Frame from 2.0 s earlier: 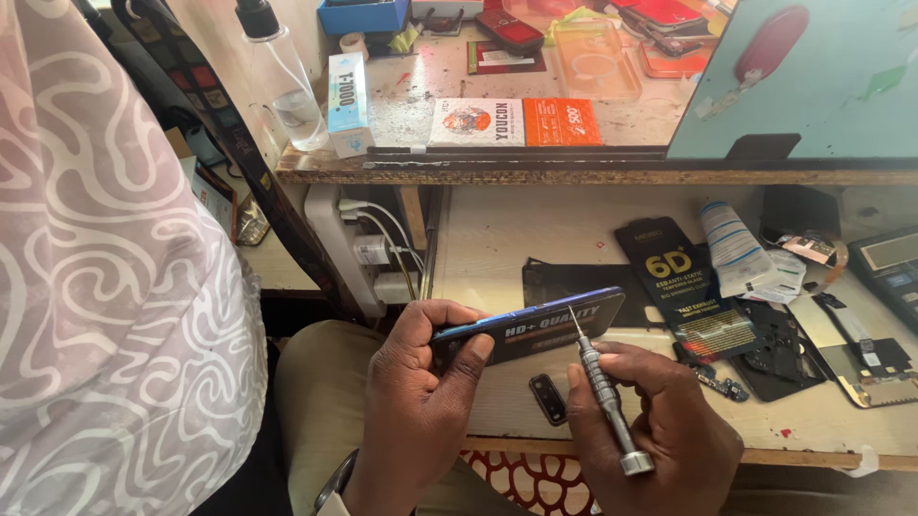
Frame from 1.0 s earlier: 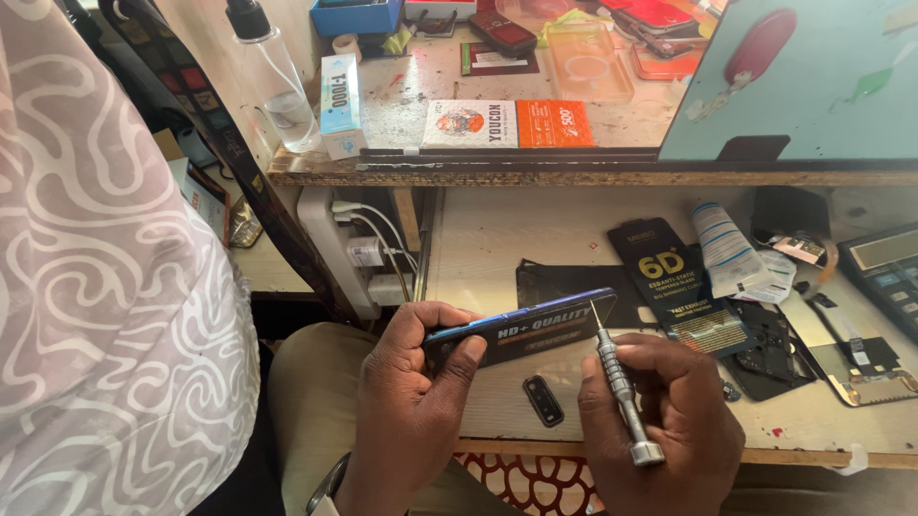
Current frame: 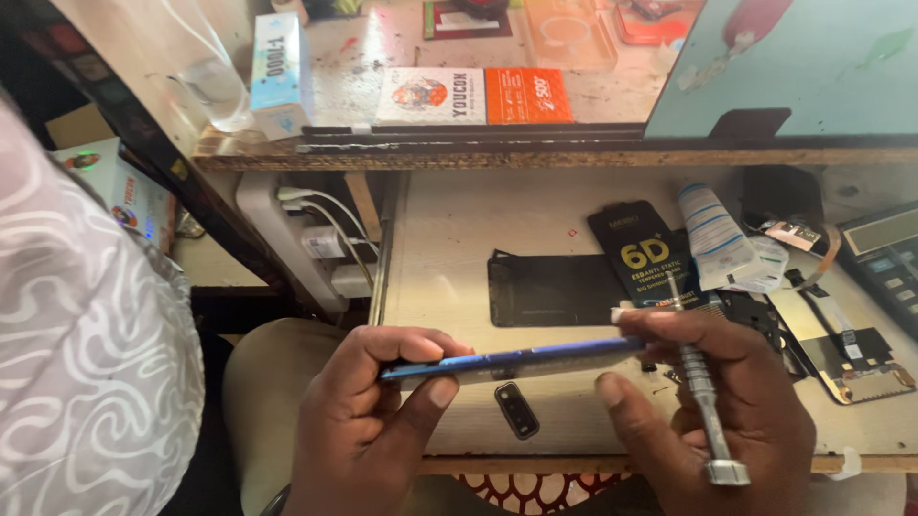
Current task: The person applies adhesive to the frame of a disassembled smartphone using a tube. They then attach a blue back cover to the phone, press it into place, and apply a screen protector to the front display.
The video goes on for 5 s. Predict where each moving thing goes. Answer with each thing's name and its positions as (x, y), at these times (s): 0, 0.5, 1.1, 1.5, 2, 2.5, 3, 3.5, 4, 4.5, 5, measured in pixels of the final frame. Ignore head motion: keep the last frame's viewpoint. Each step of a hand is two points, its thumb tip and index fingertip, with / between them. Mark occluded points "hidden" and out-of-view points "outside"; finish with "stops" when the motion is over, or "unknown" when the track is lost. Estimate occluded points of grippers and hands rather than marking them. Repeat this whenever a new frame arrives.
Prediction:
blue smartphone with open back: (514, 361) (520, 371) (505, 360) (502, 414) (536, 419) (533, 385) (481, 351) (526, 341) (536, 413) (534, 410) (531, 408)
silver precision screwdriver: (700, 384) (674, 385) (742, 290) (598, 299) (494, 254) stops
white and blue T-7000 glue tube: (716, 236) (716, 236) (716, 236) (716, 236) (716, 236) (716, 236) (690, 256) (775, 158) (670, 271) (608, 273) (606, 272)
left hand: (446, 378)/(434, 356) (450, 385)/(438, 362) (442, 380)/(426, 358) (439, 434)/(423, 412) (457, 439)/(437, 421) (415, 341)/(495, 332) (464, 379)/(465, 336) (501, 346)/(507, 296) (512, 395)/(525, 340) (512, 394)/(522, 341) (506, 393)/(516, 338)
right hand: (616, 378)/(658, 319) (607, 384)/(646, 344) (723, 285)/(720, 264) (582, 335)/(621, 320) (628, 328)/(593, 334) (587, 394)/(563, 332) (686, 328)/(658, 281) (821, 197)/(832, 197) (738, 302)/(754, 255) (647, 279)/(670, 240) (649, 275)/(671, 243)

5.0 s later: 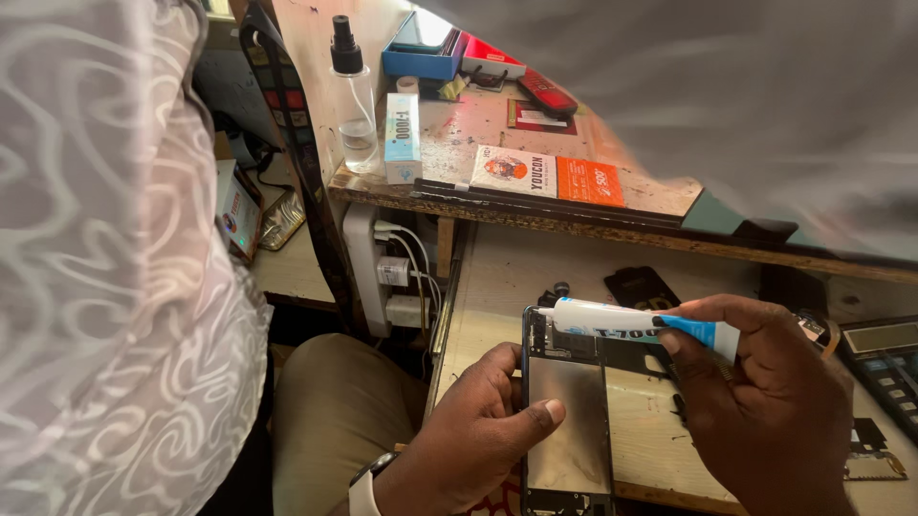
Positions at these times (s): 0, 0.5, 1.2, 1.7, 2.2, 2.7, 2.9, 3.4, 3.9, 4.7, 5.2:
blue smartphone with open back: (568, 419) (561, 414) (568, 419) (564, 418) (564, 418) (564, 417) (563, 414) (562, 418) (562, 416) (558, 410) (554, 402)
white and blue T-7000 glue tube: (638, 325) (620, 320) (652, 331) (660, 336) (670, 338) (685, 337) (691, 339) (704, 348) (708, 363) (709, 394) (708, 407)
right hand: (671, 332)/(689, 312) (666, 343)/(675, 377) (684, 335)/(700, 309) (701, 346)/(718, 319) (710, 345)/(723, 323) (729, 348)/(741, 324) (733, 350)/(744, 324) (749, 358)/(763, 335) (760, 371)/(767, 344) (759, 401)/(765, 377) (762, 422)/(765, 398)

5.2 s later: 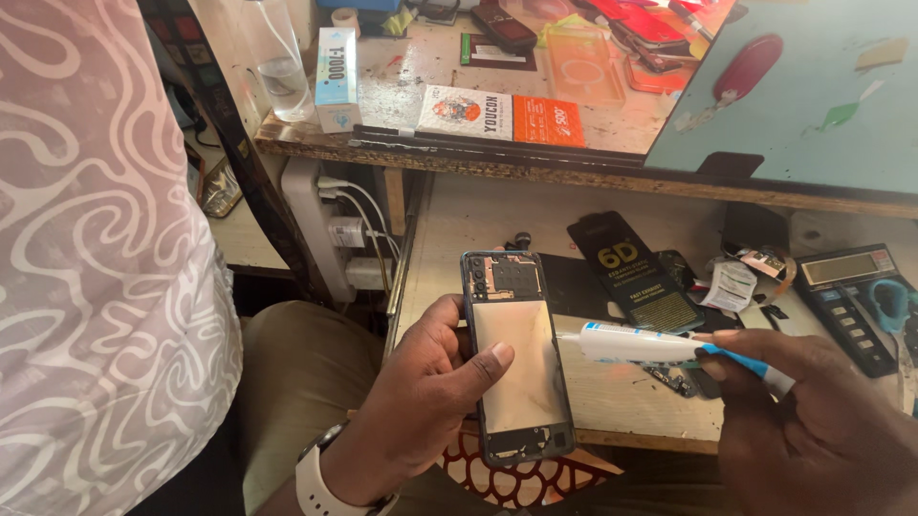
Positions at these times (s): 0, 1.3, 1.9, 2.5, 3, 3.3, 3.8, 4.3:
blue smartphone with open back: (516, 358) (510, 347) (500, 336) (476, 303) (482, 241) (475, 246) (473, 256) (477, 255)
white and blue T-7000 glue tube: (674, 350) (691, 412) (698, 423) (670, 351) (661, 307) (649, 311) (647, 323) (646, 326)
left hand: (504, 346)/(512, 306) (497, 337)/(506, 306) (488, 326)/(493, 298) (472, 324)/(466, 279) (484, 269)/(489, 226) (474, 276)/(476, 233) stops
right hand: (729, 360)/(731, 336) (737, 425)/(757, 399) (751, 442)/(770, 411) (720, 361)/(733, 345) (696, 325)/(709, 311) (679, 327)/(694, 310) (677, 334)/(695, 320) (679, 336)/(692, 324)

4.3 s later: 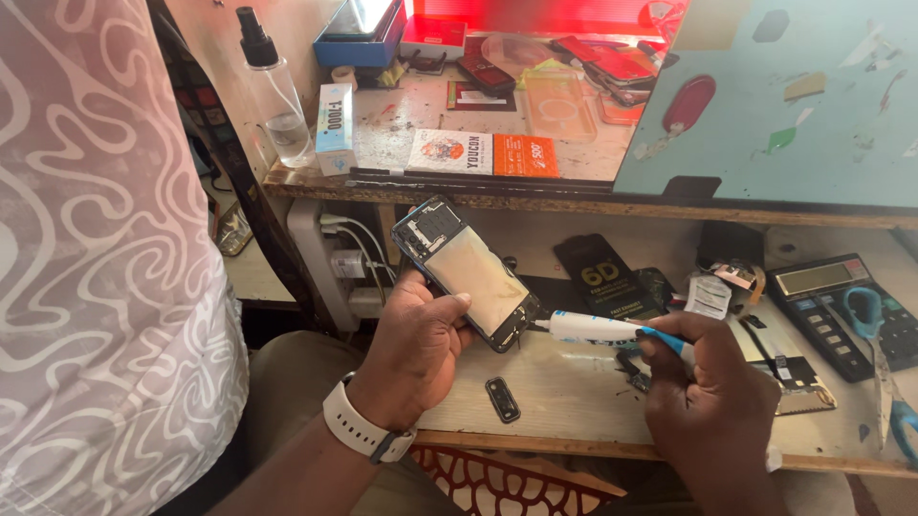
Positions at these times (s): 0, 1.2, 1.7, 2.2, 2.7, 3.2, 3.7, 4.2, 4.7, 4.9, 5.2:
blue smartphone with open back: (466, 274) (468, 271) (472, 273) (477, 282) (509, 314) (509, 314) (503, 315) stops
white and blue T-7000 glue tube: (620, 331) (607, 340) (611, 338) (646, 317) (560, 267) (534, 270) (523, 279) (530, 290) (523, 287) (527, 295) (535, 307)
left hand: (466, 295)/(466, 258) (469, 292)/(469, 256) (471, 293)/(473, 257) (478, 303)/(483, 263) (497, 318)/(503, 287) (502, 328)/(501, 288) (519, 337)/(502, 287) (516, 344)/(497, 285) (517, 339)/(497, 286) (518, 342)/(496, 290) (518, 349)/(497, 288)
right hand: (649, 338)/(660, 327) (638, 338)/(651, 327) (643, 339)/(654, 327) (678, 327)/(695, 307) (584, 280)/(593, 256) (558, 284)/(565, 257) (548, 290)/(555, 259) (555, 300)/(564, 270) (548, 298)/(554, 268) (555, 307)/(559, 275) (564, 319)/(569, 286)

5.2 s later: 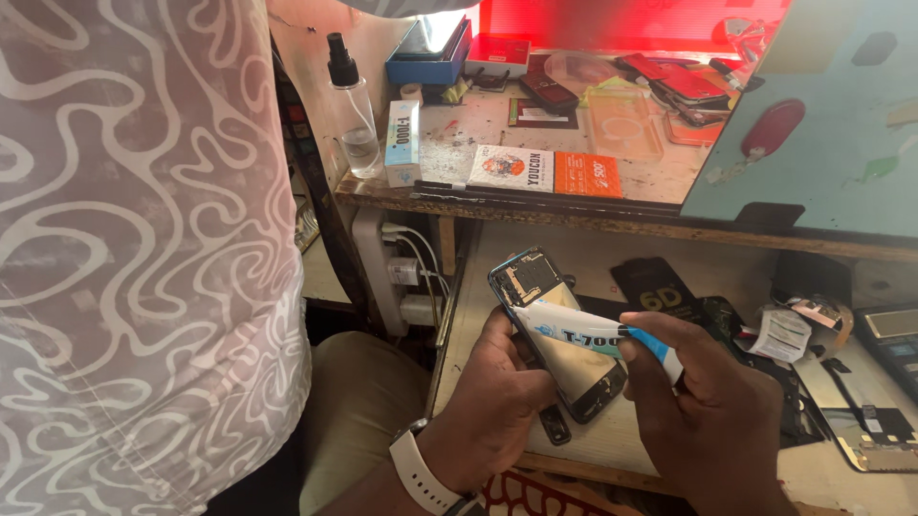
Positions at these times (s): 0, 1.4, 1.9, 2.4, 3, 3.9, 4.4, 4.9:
white and blue T-7000 glue tube: (597, 333) (641, 393) (658, 414) (677, 438) (697, 452) (723, 431) (733, 420) (742, 401)
right hand: (628, 348)/(635, 314) (674, 408)/(678, 377) (686, 430)/(694, 402) (704, 456)/(707, 421) (737, 475)/(739, 444) (757, 446)/(759, 416) (770, 435)/(776, 407) (774, 417)/(779, 391)

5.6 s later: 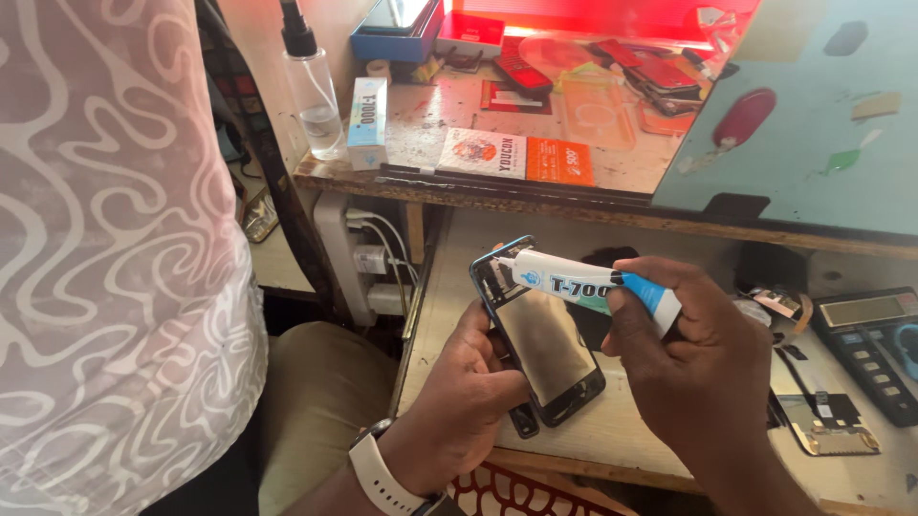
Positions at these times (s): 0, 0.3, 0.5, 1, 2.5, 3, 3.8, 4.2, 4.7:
blue smartphone with open back: (538, 331) (540, 332) (540, 332) (543, 332) (546, 330) (544, 327) (537, 325) (496, 326) (500, 330)
white and blue T-7000 glue tube: (588, 285) (585, 286) (597, 280) (623, 271) (686, 386) (702, 422) (716, 441) (857, 326) (696, 277)
left hand: (553, 368)/(540, 293) (551, 372)/(542, 293) (547, 374)/(546, 295) (558, 370)/(548, 300) (562, 372)/(548, 302) (556, 375)/(543, 293) (536, 373)/(531, 298) (478, 326)/(490, 302) (485, 328)/(492, 299)
right hand: (616, 296)/(621, 268) (613, 299)/(622, 269) (623, 291)/(631, 263) (649, 283)/(659, 256) (718, 403)/(721, 377) (730, 441)/(742, 413) (736, 492)/(728, 448) (899, 316)/(883, 323) (725, 294)/(717, 268)

